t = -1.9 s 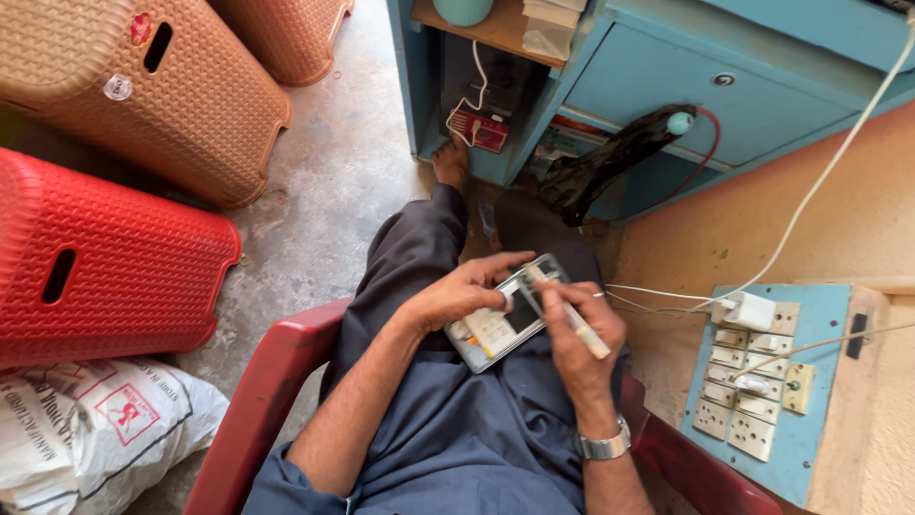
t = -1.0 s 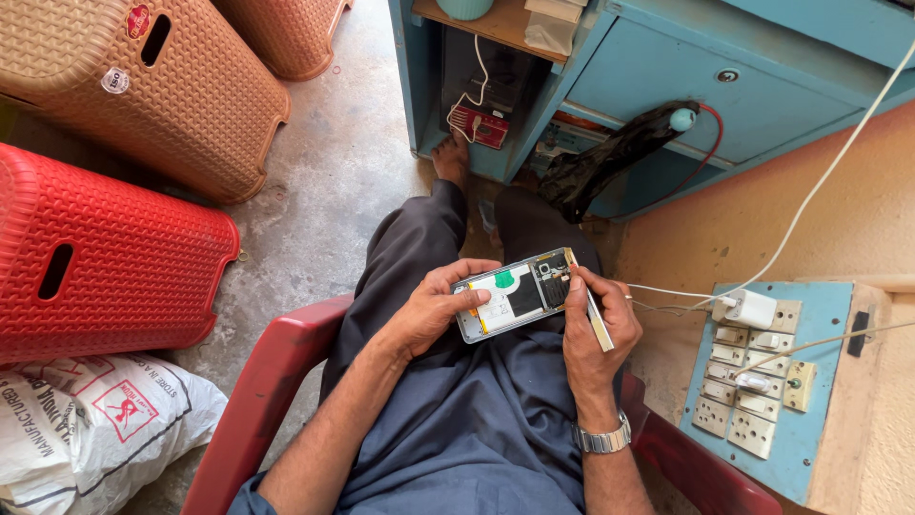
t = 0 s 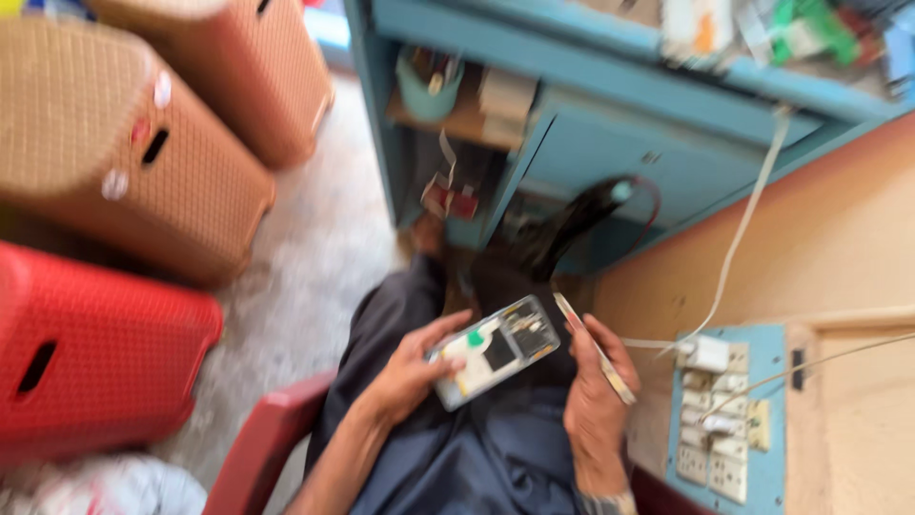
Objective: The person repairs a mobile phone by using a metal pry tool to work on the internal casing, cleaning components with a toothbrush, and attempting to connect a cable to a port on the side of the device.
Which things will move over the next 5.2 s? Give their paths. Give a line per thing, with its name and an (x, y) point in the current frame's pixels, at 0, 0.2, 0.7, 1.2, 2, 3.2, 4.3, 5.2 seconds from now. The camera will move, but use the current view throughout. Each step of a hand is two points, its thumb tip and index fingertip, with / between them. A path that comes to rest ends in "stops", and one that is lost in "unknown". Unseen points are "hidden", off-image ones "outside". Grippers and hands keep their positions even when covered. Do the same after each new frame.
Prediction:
opened smartphone with exposed internals: (493, 352) (462, 365) (450, 327) (440, 313) (441, 311) (456, 307) (462, 290) (423, 262)
metal pry tool with grey handle: (598, 352) (659, 337) outside outside stops
blue and white toothbrush: hidden hidden outside hidden hidden outside (479, 343) (476, 348)
left hand: (465, 364)/(470, 315) (446, 391)/(457, 335) (449, 351)/(463, 296) (450, 326)/(465, 281) (448, 321)/(465, 280) (448, 305)/(470, 283) (408, 259)/(488, 247) (355, 243)/(433, 209)
right hand: (583, 334)/(586, 316) (648, 328)/(646, 316) outside outside outside outside (495, 359)/(488, 345) (504, 349)/(498, 347)

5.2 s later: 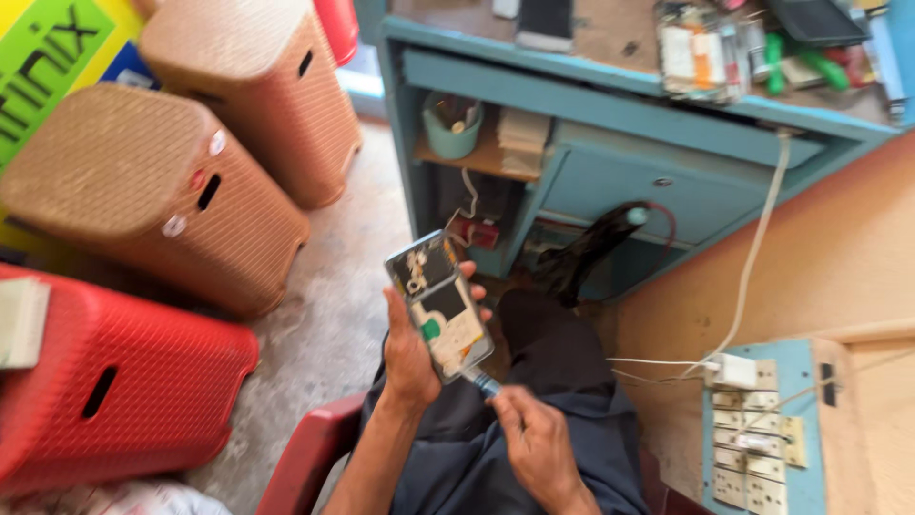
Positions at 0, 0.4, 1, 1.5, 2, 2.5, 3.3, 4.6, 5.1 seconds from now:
opened smartphone with exposed internals: (439, 306) (461, 328) (463, 331) (460, 334) (440, 318) (434, 308) (468, 327) (450, 320) (439, 317)
blue and white toothbrush: (489, 386) (509, 321) (497, 324) (498, 335) (511, 377) (480, 402) (477, 336) (494, 349) (515, 368)
left hand: (381, 290)/(448, 260) (409, 307)/(483, 287) (408, 312)/(480, 289) (406, 310)/(487, 294) (383, 299)/(459, 273) (376, 294)/(444, 261) (412, 309)/(486, 286) (391, 305)/(467, 282) (386, 306)/(450, 271)
right hand: (515, 387)/(509, 386) (523, 335)/(513, 338) (519, 334)/(508, 339) (508, 334)/(497, 345) (524, 393)/(518, 398) (502, 412)/(490, 418) (495, 351)/(484, 362) (514, 348)/(510, 356) (525, 376)/(522, 388)

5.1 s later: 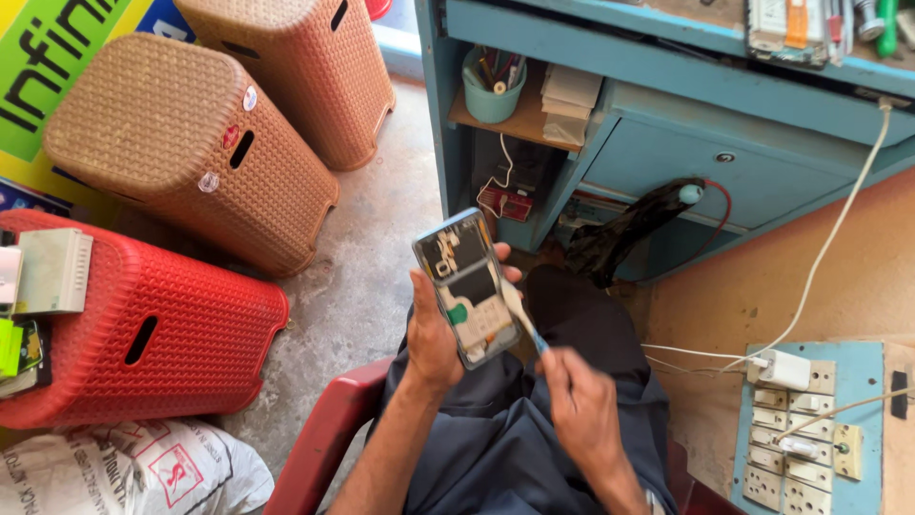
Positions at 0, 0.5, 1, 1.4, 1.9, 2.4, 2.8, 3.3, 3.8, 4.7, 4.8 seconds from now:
opened smartphone with exposed internals: (467, 288) (453, 272) (429, 273) (460, 280) (478, 282) (487, 296) (470, 290) (495, 313) (503, 321) (478, 314) (479, 315)
blue and white toothbrush: (540, 345) (500, 380) (535, 372) (545, 350) (496, 349) (507, 354) (549, 368) (573, 318) (684, 275) outside outside
left hand: (413, 273)/(480, 240) (386, 254)/(460, 218) (366, 258)/(441, 220) (393, 262)/(478, 232) (417, 261)/(490, 233) (428, 274)/(502, 251) (410, 263)/(481, 236) (449, 297)/(512, 269) (456, 300)/(519, 272) (434, 271)/(492, 269) (436, 273)/(493, 271)
right hand: (551, 353)/(546, 365) (528, 390)/(518, 396) (546, 383)/(541, 391) (565, 357)/(552, 371) (514, 357)/(511, 375) (525, 368)/(520, 377) (567, 386)/(560, 390) (580, 336)/(565, 345) (691, 298)/(663, 301) outside outside

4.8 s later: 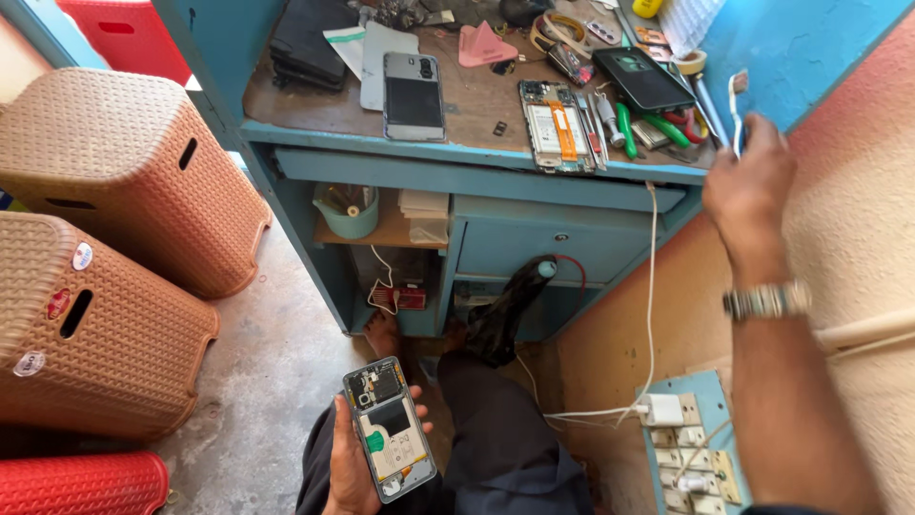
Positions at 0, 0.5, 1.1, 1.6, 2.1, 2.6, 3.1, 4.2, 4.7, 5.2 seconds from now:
opened smartphone with exposed internals: (389, 429) (390, 430) (395, 428) (397, 429) (397, 427) (397, 427) (399, 428) (410, 430) (474, 429) (457, 441)
blue and white toothbrush: (738, 140) (716, 137) (716, 137) (716, 137) (716, 137) (716, 137) (716, 137) (716, 137) hidden hidden
black plastic bag: (500, 315) (500, 315) (504, 317) (488, 310) (488, 309) (497, 309) (479, 310) (510, 333) stops
thin grey cord with metal pin: hidden hidden hidden hidden hidden hidden hidden (550, 342) (559, 347) (574, 344)
left hand: (335, 398)/(396, 378) (364, 405)/(404, 389) (377, 403)/(411, 390) (390, 415)/(415, 394) (391, 421)/(415, 390) (392, 421)/(414, 390) (393, 420)/(417, 390) (414, 415)/(436, 396) (483, 419)/(496, 411) (468, 432)/(480, 427)
right hand: (728, 144)/(747, 115) (640, 241)/(638, 243) (529, 304)/(529, 298) (517, 306)/(517, 304) (529, 310)/(528, 308) (541, 300)/(544, 290) (529, 293)/(523, 287) (552, 376)/(534, 382) (561, 402)/(550, 398) (567, 401)/(563, 389)

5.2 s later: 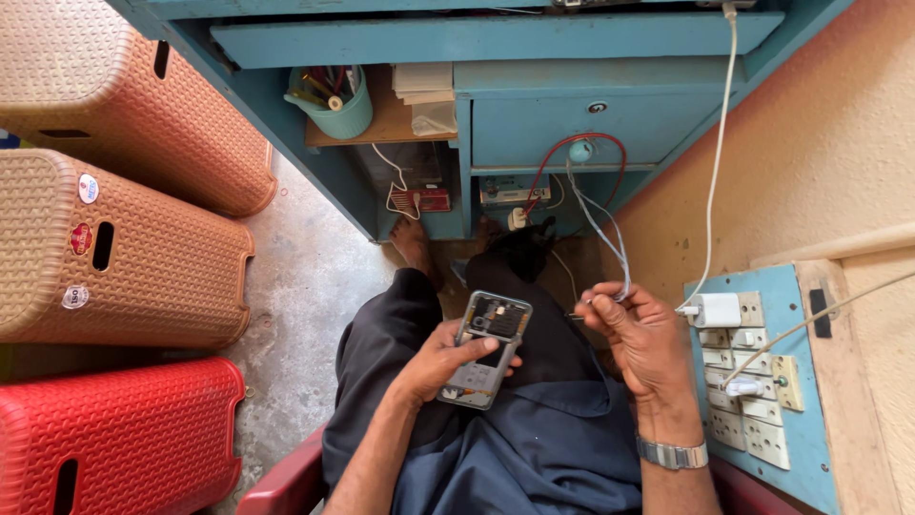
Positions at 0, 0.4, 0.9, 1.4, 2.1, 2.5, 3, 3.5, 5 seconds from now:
opened smartphone with exposed internals: (485, 351) (504, 349) (502, 347) (503, 341) (508, 334) (509, 319) (508, 320) (508, 320) (501, 334)
thin grey cord with metal pin: (612, 240) (597, 238) (595, 239) (599, 234) (593, 226) (562, 230) (534, 238) (529, 238) (527, 234)
left hand: (495, 342)/(509, 335) (516, 342)/(528, 336) (514, 340)/(527, 333) (514, 334)/(530, 328) (517, 339)/(526, 324) (513, 334)/(516, 309) (512, 333)/(517, 305) (512, 332)/(514, 306) (507, 338)/(503, 310)
right hand: (603, 303)/(598, 290) (579, 306)/(575, 292) (573, 305)/(572, 289) (575, 299)/(581, 285) (572, 292)/(568, 281) (549, 302)/(544, 289) (539, 304)/(534, 288) (537, 301)/(529, 284) (529, 295)/(517, 286)

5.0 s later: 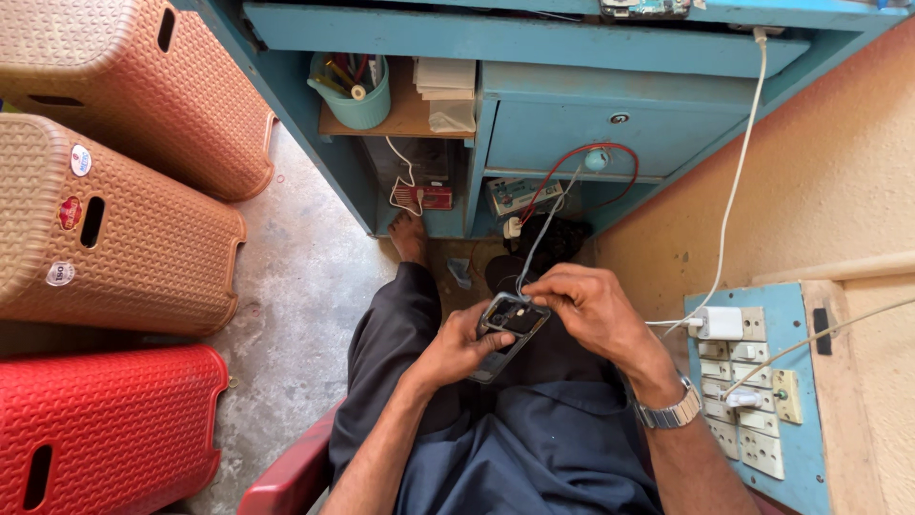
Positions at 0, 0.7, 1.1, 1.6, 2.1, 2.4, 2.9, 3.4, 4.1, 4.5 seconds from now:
opened smartphone with exposed internals: (506, 336) (519, 305) (541, 323) (551, 338) (549, 333) (548, 322) (535, 161) (497, 59) (620, 249) (661, 302)
left hand: (513, 340)/(508, 312) (515, 291)/(513, 265) (522, 252)/(516, 250) (519, 280)/(513, 277) (519, 278)/(505, 279) (530, 249)/(519, 251) (524, 38)/(512, 68) outside outside (481, 253)/(476, 249)
right hand: (539, 298)/(527, 289) (539, 328)/(524, 313) (563, 327)/(550, 317) (582, 338)/(568, 325) (576, 335)/(560, 322) (579, 324)/(563, 310) (570, 161)/(551, 155) (539, 46)/(516, 52) (662, 256)/(642, 247) (701, 316)/(683, 310)

